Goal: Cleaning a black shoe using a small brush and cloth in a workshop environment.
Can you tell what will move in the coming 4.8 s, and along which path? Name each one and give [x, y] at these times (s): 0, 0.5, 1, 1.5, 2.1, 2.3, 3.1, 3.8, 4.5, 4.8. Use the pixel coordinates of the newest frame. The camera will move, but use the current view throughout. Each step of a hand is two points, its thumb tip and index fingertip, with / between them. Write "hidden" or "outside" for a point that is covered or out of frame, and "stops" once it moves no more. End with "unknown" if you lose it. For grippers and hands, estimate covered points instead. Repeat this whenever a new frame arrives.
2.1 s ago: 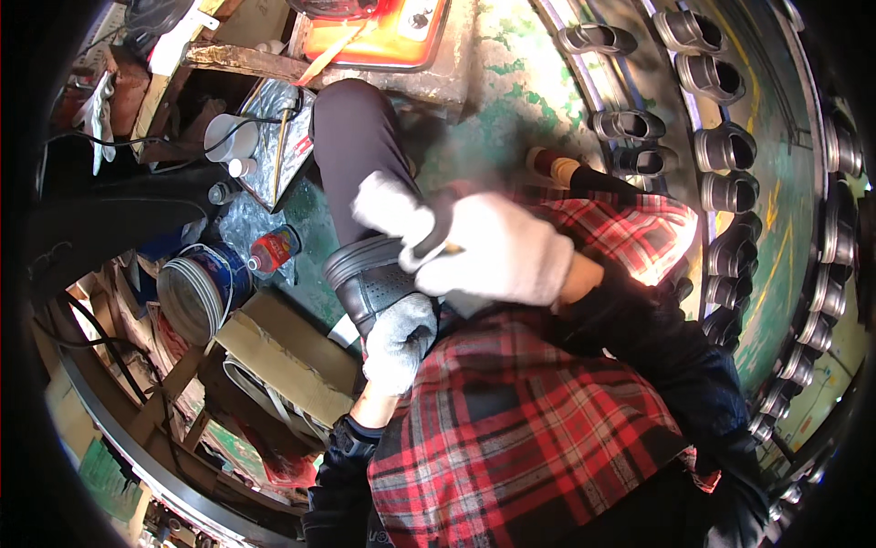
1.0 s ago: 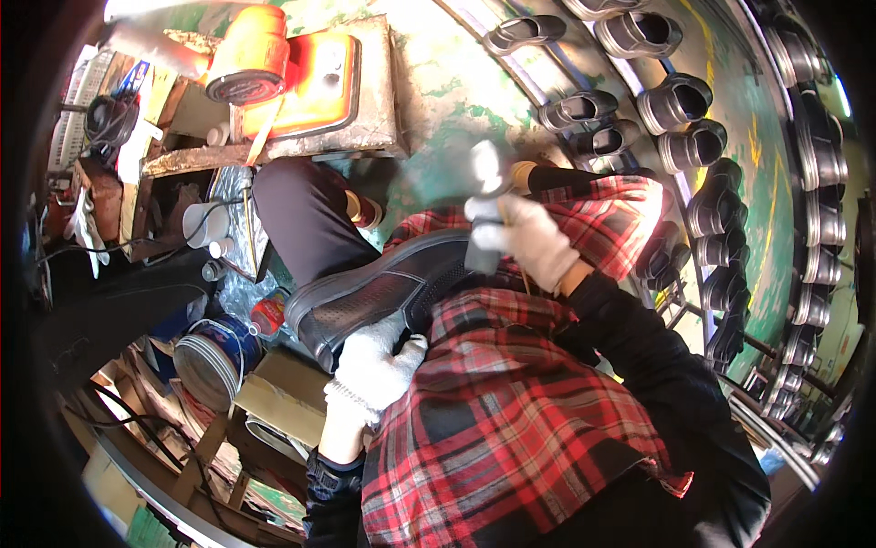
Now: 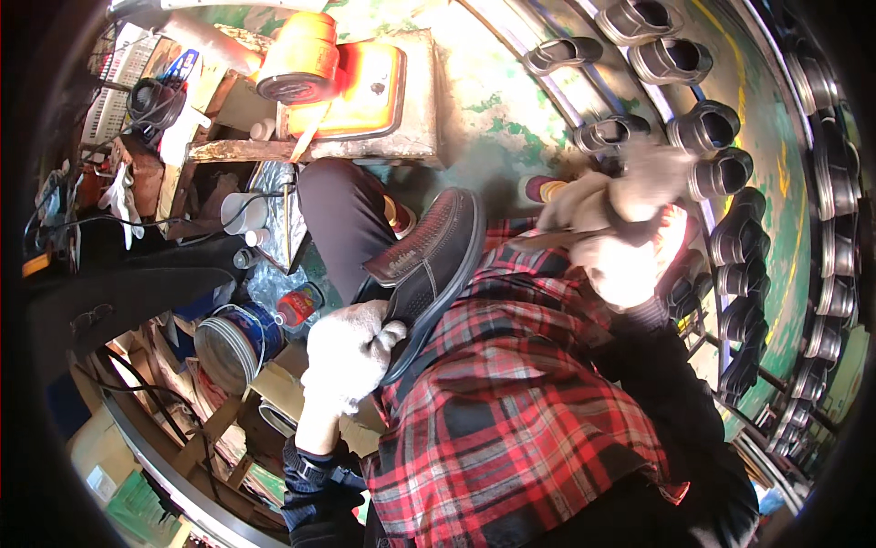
black slip-on shoe: [427, 281] [418, 283] [428, 283] [399, 280] [425, 125] [407, 112] [387, 110] [418, 286] [418, 325] [419, 325]
small wooden-handled brush with cloth and pad: [616, 212] [535, 207] [482, 177] [481, 175] [516, 23] outside outside [526, 156] [437, 255] [431, 258]
left hand: [396, 328]/[385, 315] [395, 342]/[393, 317] [401, 358]/[398, 329] [370, 379]/[371, 359] [401, 227]/[416, 216] [393, 227]/[406, 209] [377, 252]/[390, 221] [384, 348]/[385, 329] [382, 359]/[384, 331] [390, 355]/[393, 327]
right hand: [564, 251]/[559, 222] [507, 229]/[498, 212] [473, 201]/[470, 191] [478, 174]/[457, 173] [515, 14]/[497, 13] [495, 0]/outside outside [512, 149]/[497, 150] [437, 305]/[425, 284] [434, 301]/[430, 273]

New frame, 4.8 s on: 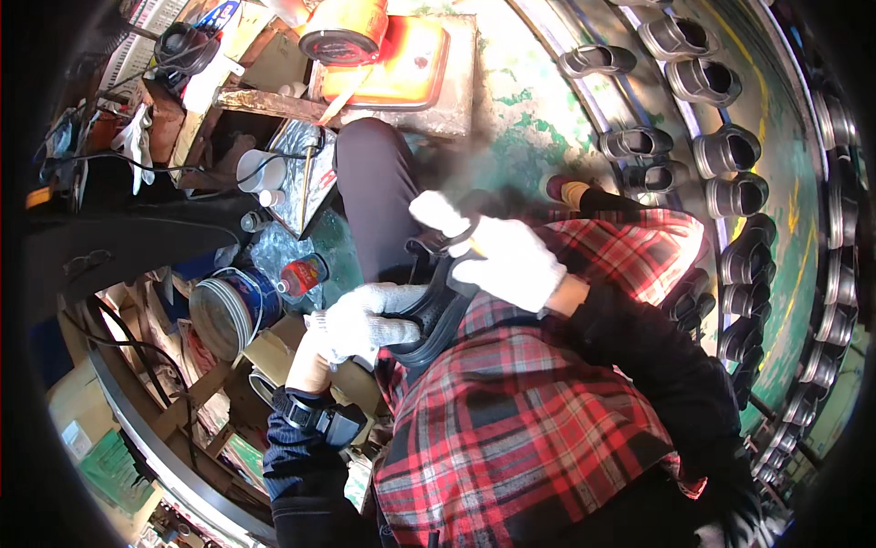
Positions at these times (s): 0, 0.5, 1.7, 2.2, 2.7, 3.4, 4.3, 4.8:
black slip-on shoe: [438, 304] [437, 302] [432, 307] [450, 264] [448, 255] [440, 265] [446, 276] [447, 277]
small wooden-handled brush with cloth and pad: [463, 236] [442, 257] [425, 256] [532, 178] [542, 158] [519, 178] [541, 198] [511, 200]
left hand: [404, 332]/[410, 303] [403, 331]/[411, 302] [406, 331]/[418, 299] [403, 363]/[412, 325] [399, 378]/[404, 350] [396, 357]/[386, 333] [415, 308]/[430, 305] [407, 310]/[431, 306]
right hand: [460, 280]/[459, 252] [447, 289]/[444, 262] [440, 287]/[443, 265] [527, 162]/[506, 159] [534, 153]/[508, 148] [498, 204]/[491, 187] [521, 247]/[520, 228] [506, 240]/[515, 227]

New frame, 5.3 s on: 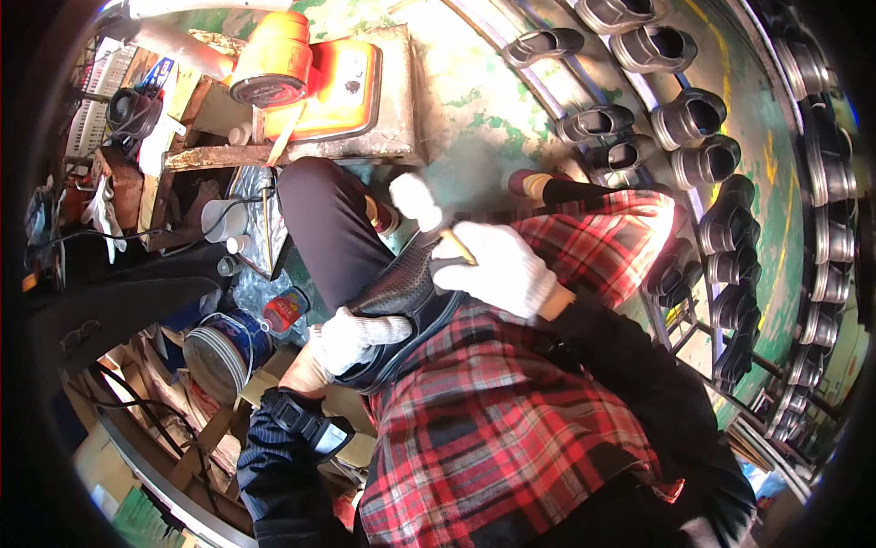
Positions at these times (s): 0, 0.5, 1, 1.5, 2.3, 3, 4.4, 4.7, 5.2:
small wooden-handled brush with cloth and pad: [441, 230] [460, 208] [473, 187] [445, 252] [448, 250] [450, 242] [473, 221] [456, 226] [445, 243]
left hand: [376, 337]/[398, 331] [370, 336]/[388, 331] [365, 351]/[380, 348] [377, 347]/[390, 326] [389, 348]/[399, 331] [387, 346]/[403, 336] [370, 349]/[385, 330] [375, 343]/[388, 321] [374, 349]/[388, 319]
right hand: [445, 267]/[450, 249] [440, 255]/[458, 239] [453, 226]/[447, 213] [449, 278]/[450, 259] [434, 275]/[444, 262] [440, 270]/[457, 255] [440, 265]/[449, 256] [456, 250]/[463, 242] [430, 277]/[449, 262]

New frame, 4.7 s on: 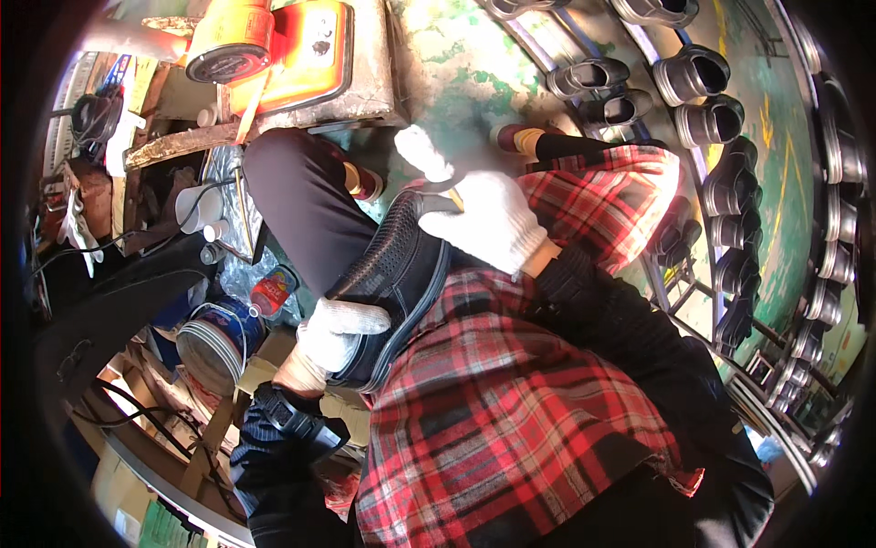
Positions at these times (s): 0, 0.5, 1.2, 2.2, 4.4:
black slip-on shoe: [393, 278] [389, 287] [386, 289] [400, 297] [623, 188]
small wooden-handled brush with cloth and pad: [446, 189] [436, 210] [435, 200] [496, 187] [677, 376]
left hand: [366, 323]/[379, 297] [366, 330]/[378, 296] [362, 339]/[376, 315] [323, 327]/[347, 293] [532, 188]/[535, 107]
right hand: [447, 216]/[455, 207] [421, 249]/[440, 230] [420, 225]/[440, 203] [478, 181]/[455, 177] [597, 348]/[623, 309]

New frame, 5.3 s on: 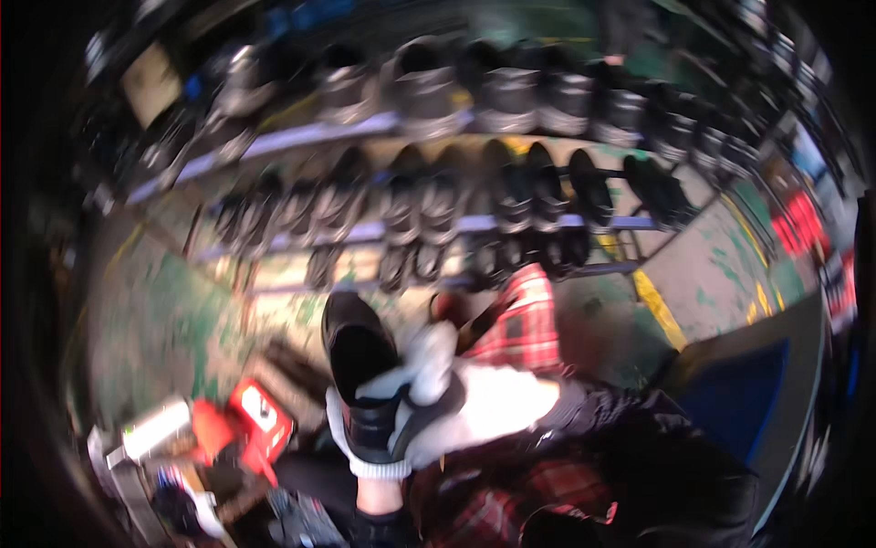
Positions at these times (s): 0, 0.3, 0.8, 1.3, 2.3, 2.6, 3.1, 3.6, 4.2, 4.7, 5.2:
black slip-on shoe: [364, 370] [541, 317] [640, 219] [614, 202] [616, 194] stops
black slip-on shoe: [647, 189] [647, 189] [647, 189] [647, 189] [674, 267] [613, 311] [365, 361] [378, 393] [374, 443] [299, 395] [263, 418]
small wooden-handled brush with cloth and pad: [430, 388] [617, 332] [638, 226] [626, 211] [696, 251] [678, 274] [495, 369] [420, 359] [376, 328] [288, 301] [229, 334]
left hand: [329, 397]/[358, 359] [451, 341]/[487, 324] [369, 396]/[390, 387] [368, 410]/[387, 405] [433, 384]/[445, 373] [458, 414]/[468, 398] [406, 405]/[410, 362] [388, 460]/[394, 457] [365, 522]/[365, 475] [284, 468]/[294, 439] [268, 492]/[271, 467]
right hand: [419, 453]/[390, 407] [577, 388]/[575, 329] [649, 245]/[650, 237] [632, 221]/[633, 213] [687, 263]/[691, 277] [664, 298]/[668, 314] [471, 405]/[454, 374] [425, 365]/[419, 351] [372, 333]/[372, 341] [277, 307]/[277, 310] [219, 337]/[222, 343]

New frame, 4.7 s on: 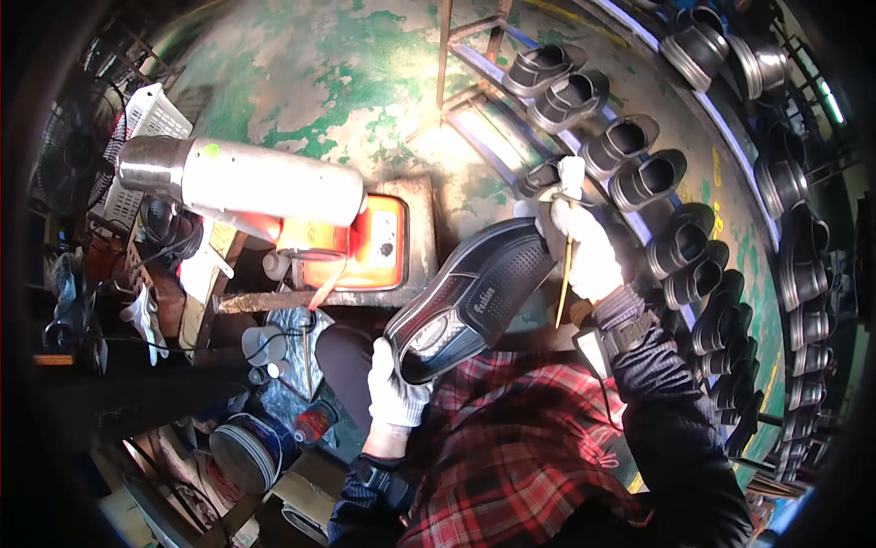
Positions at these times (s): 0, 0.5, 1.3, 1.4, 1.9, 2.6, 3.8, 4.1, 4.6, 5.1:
black slip-on shoe: [472, 295] [403, 264] [454, 257] [481, 277] [488, 390] [486, 426] [501, 414] [538, 426] [545, 419] [542, 431]
small wooden-handled brush with cloth and pad: [569, 219] [474, 168] [562, 186] [591, 199] [657, 295] [670, 297] [631, 447] [658, 350] [642, 382] [539, 415]
left hand: [373, 339]/[412, 320] [327, 347]/[350, 316] [373, 324]/[401, 298] [382, 337]/[417, 305] [423, 435]/[439, 400] [421, 480]/[429, 417] [416, 394]/[499, 381] [443, 431]/[522, 417] [455, 416]/[532, 401] [454, 418]/[488, 407]
right hand: [557, 211]/[544, 207] [460, 157]/[448, 161] [564, 155]/[542, 158] [601, 177]/[578, 178] [637, 287]/[644, 272] [637, 281]/[633, 270] [577, 455]/[574, 445] [630, 350]/[622, 337] [596, 413]/[583, 395] [531, 455]/[535, 431]

